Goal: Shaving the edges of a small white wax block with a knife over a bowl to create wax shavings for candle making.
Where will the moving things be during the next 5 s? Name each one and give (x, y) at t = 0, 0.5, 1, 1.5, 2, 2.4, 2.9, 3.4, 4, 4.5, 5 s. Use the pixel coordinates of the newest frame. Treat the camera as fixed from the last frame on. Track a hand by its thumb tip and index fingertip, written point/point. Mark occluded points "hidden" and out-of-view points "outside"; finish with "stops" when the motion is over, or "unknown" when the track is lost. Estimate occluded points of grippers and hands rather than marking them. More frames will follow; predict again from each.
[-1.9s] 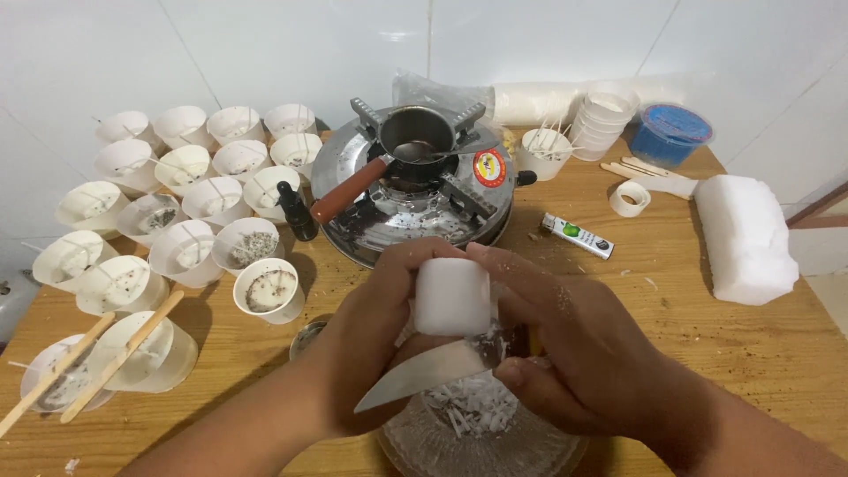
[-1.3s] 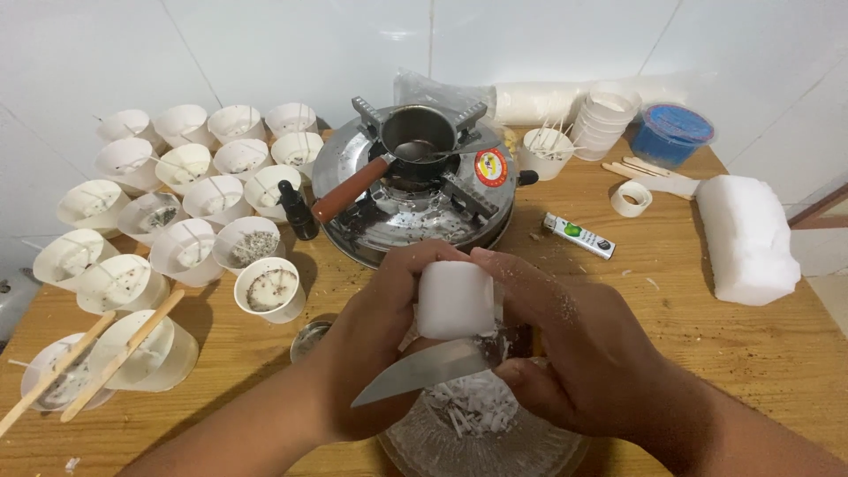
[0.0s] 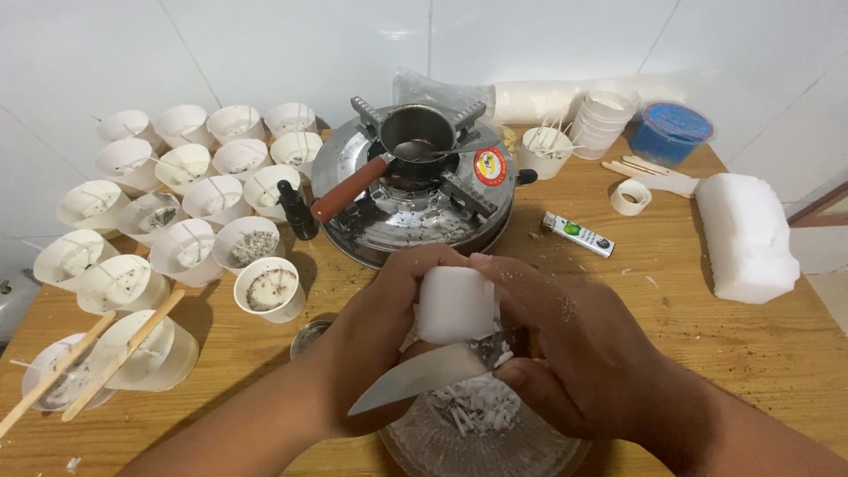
knife with yellow handle: (448, 366) (447, 363) (446, 360) (455, 352) (447, 368) (445, 369) (447, 367) (448, 368) (449, 366) (455, 350) (447, 361)
left hand: (462, 344)/(460, 268) (468, 348)/(464, 268) (470, 348)/(469, 272) (490, 366)/(493, 329) (474, 363)/(477, 277) (481, 367)/(485, 285) (482, 357)/(488, 291) (489, 367)/(493, 300) (481, 357)/(493, 314) (492, 351)/(503, 304) (498, 356)/(477, 324)
right hand: (505, 366)/(475, 263) (504, 363)/(480, 266) (507, 363)/(482, 266) (512, 352)/(494, 278) (503, 371)/(475, 265) (505, 376)/(480, 273) (504, 370)/(478, 273) (508, 372)/(485, 274) (506, 370)/(481, 274) (507, 359)/(478, 265) (501, 367)/(474, 268)

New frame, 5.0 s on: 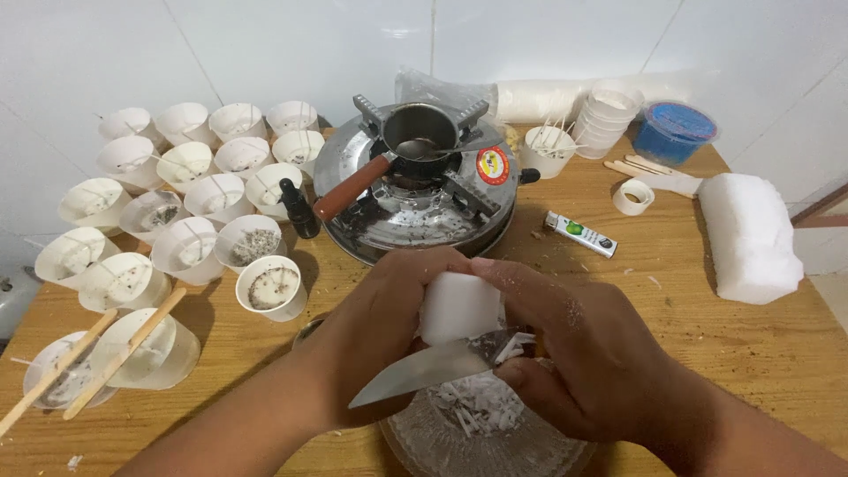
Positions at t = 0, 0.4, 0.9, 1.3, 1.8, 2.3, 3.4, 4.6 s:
small white wax block: (461, 309) (463, 311) (462, 305) (461, 304) (464, 308) (461, 306) (458, 308) (465, 342)
knife with yellow handle: (450, 360) (447, 359) (452, 355) (444, 350) (444, 342) (452, 335) (450, 340) (460, 311)
left hand: (503, 355)/(481, 323) (464, 342)/(501, 297) (478, 347)/(501, 304) (477, 348)/(487, 302) (479, 347)/(486, 292) (459, 361)/(466, 272) (481, 343)/(484, 306) (469, 354)/(475, 353)
right hand: (505, 366)/(478, 266) (500, 363)/(482, 271) (500, 359)/(478, 263) (505, 363)/(468, 290) (503, 359)/(498, 275) (501, 361)/(485, 274) (501, 357)/(466, 258) (514, 334)/(471, 277)

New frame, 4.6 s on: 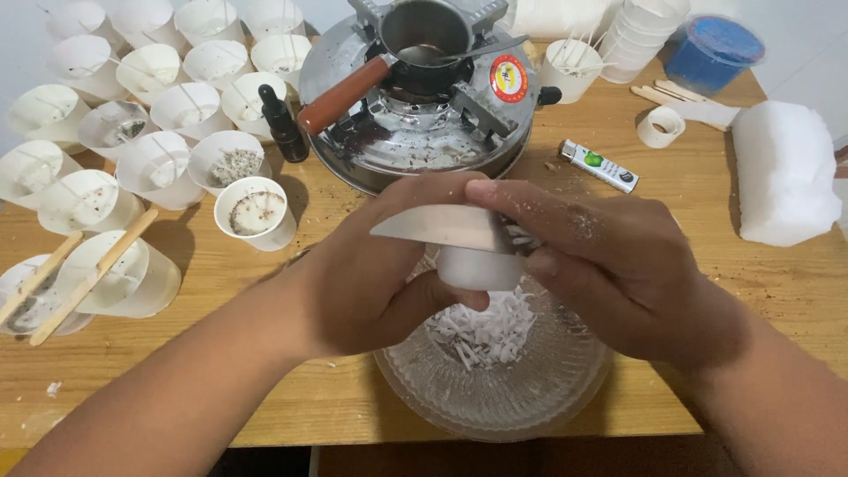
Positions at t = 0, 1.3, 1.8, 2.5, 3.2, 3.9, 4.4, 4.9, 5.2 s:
small white wax block: (480, 264) (474, 210) stops
knife with yellow handle: (474, 229) (463, 243) (457, 269) (457, 260) (460, 256) (465, 265) (461, 256) stops
left hand: (485, 277)/(490, 277) (467, 279)/(520, 208) (471, 259)/(512, 163) (465, 264)/(493, 161) (469, 274)/(509, 178) (468, 263)/(505, 165) (468, 265)/(501, 167) (468, 272)/(498, 171) (470, 277)/(503, 174)
right hand: (538, 256)/(488, 189) (520, 258)/(488, 175) (512, 285)/(487, 160) (505, 276)/(488, 171) (515, 272)/(490, 178) (517, 273)/(489, 161) (512, 275)/(489, 172) (512, 270)/(493, 176) (515, 273)/(494, 178)

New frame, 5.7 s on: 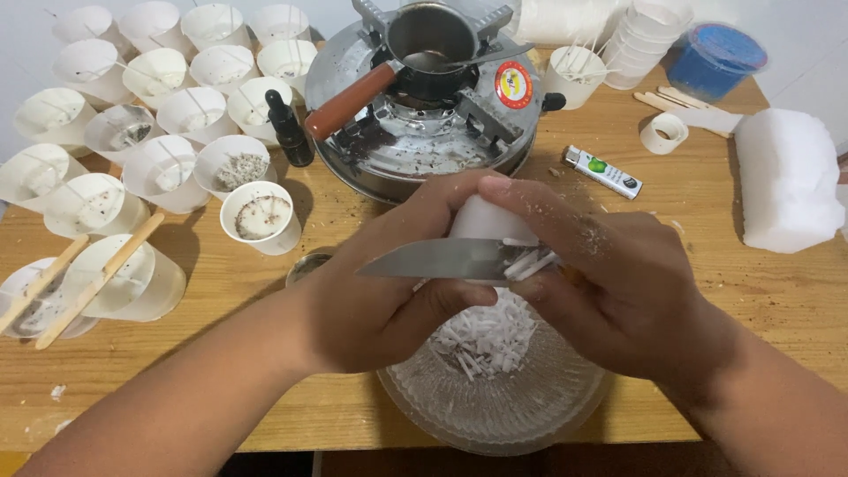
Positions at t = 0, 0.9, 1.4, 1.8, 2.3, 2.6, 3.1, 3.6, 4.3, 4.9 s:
small white wax block: (486, 225) (484, 269) (486, 223) (488, 228) (486, 229) (486, 228) (483, 217) (442, 185) (423, 150) (408, 121)
knife with yellow handle: (472, 258) (482, 240) (478, 262) (485, 265) (480, 253) (481, 250) (480, 262) (514, 274) (565, 206) (494, 248)
left hand: (484, 287)/(519, 189) (487, 297)/(525, 230) (484, 275)/(527, 186) (483, 284)/(511, 184) (476, 294)/(517, 201) (482, 291)/(518, 237) (474, 271)/(517, 179) (428, 218)/(475, 145) (354, 113)/(475, 113) (387, 140)/(460, 110)
right hand: (520, 276)/(500, 190) (543, 267)/(506, 197) (525, 280)/(507, 179) (543, 283)/(510, 187) (540, 272)/(506, 195) (542, 268)/(503, 191) (524, 268)/(537, 155) (590, 270)/(509, 175) (594, 237)/(625, 125) (543, 250)/(557, 201)

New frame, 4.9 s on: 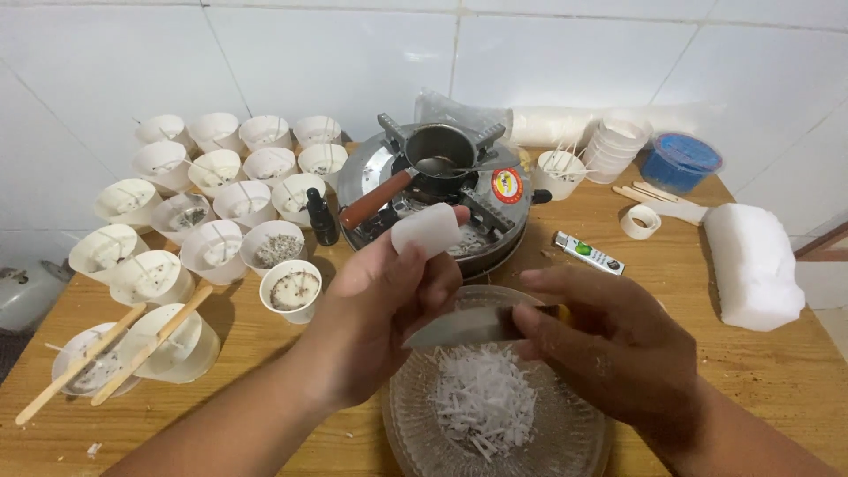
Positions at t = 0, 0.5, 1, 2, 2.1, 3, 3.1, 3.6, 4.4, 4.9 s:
small white wax block: (425, 232) (454, 271) (467, 290) (489, 305) (488, 303) (496, 319) (496, 321) (499, 331) stops
knife with yellow handle: (490, 323) (524, 406) (545, 402) (560, 371) (528, 362) (502, 376) (503, 376) (507, 384) (502, 365) (496, 357)
left hand: (412, 249)/(462, 221) (447, 302)/(491, 245) (465, 328)/(501, 256) (473, 331)/(478, 279) (478, 331)/(476, 273) (487, 343)/(493, 283) (484, 343)/(490, 281) (489, 353)/(494, 294) (504, 378)/(501, 309) (497, 381)/(497, 310)
right hand: (530, 326)/(539, 286) (543, 414)/(574, 342) (574, 375)/(553, 309) (588, 378)/(562, 255) (561, 366)/(546, 258) (540, 385)/(520, 283) (541, 385)/(520, 286) (541, 396)/(518, 293) (542, 374)/(498, 303) (542, 371)/(502, 304)

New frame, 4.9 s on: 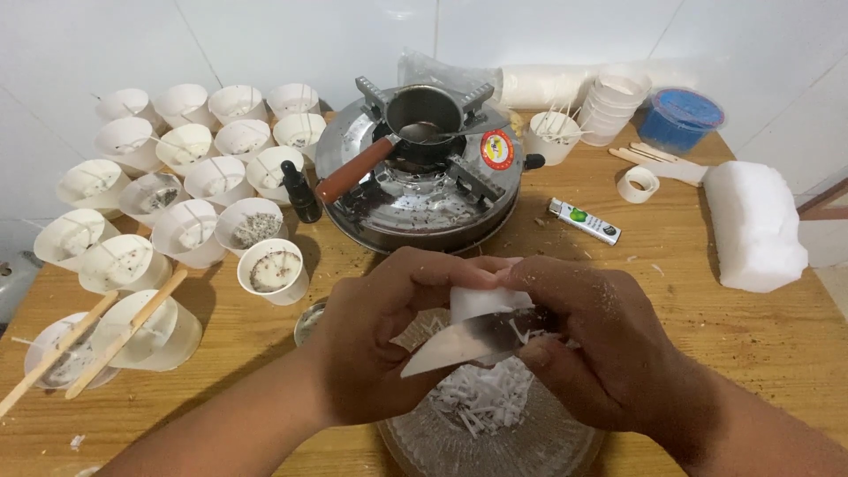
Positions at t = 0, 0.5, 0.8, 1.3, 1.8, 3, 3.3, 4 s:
small white wax block: (488, 309) (495, 352) (482, 295) (470, 282) (451, 249) (425, 227) (464, 269) (470, 280)
knife with yellow handle: (482, 334) (488, 325) (495, 340) (498, 381) (507, 379) (561, 266) (486, 318) (480, 331)
left hand: (484, 360)/(482, 283) (482, 364)/(485, 292) (463, 318)/(477, 261) (476, 316)/(470, 250) (461, 279)/(435, 220) (427, 267)/(407, 208) (445, 295)/(451, 237) (462, 311)/(450, 246)
right hand: (532, 348)/(489, 276) (536, 336)/(511, 307) (537, 354)/(520, 271) (514, 391)/(509, 302) (508, 414)/(529, 336) (538, 247)/(568, 269) (535, 336)/(516, 222) (523, 340)/(491, 238)

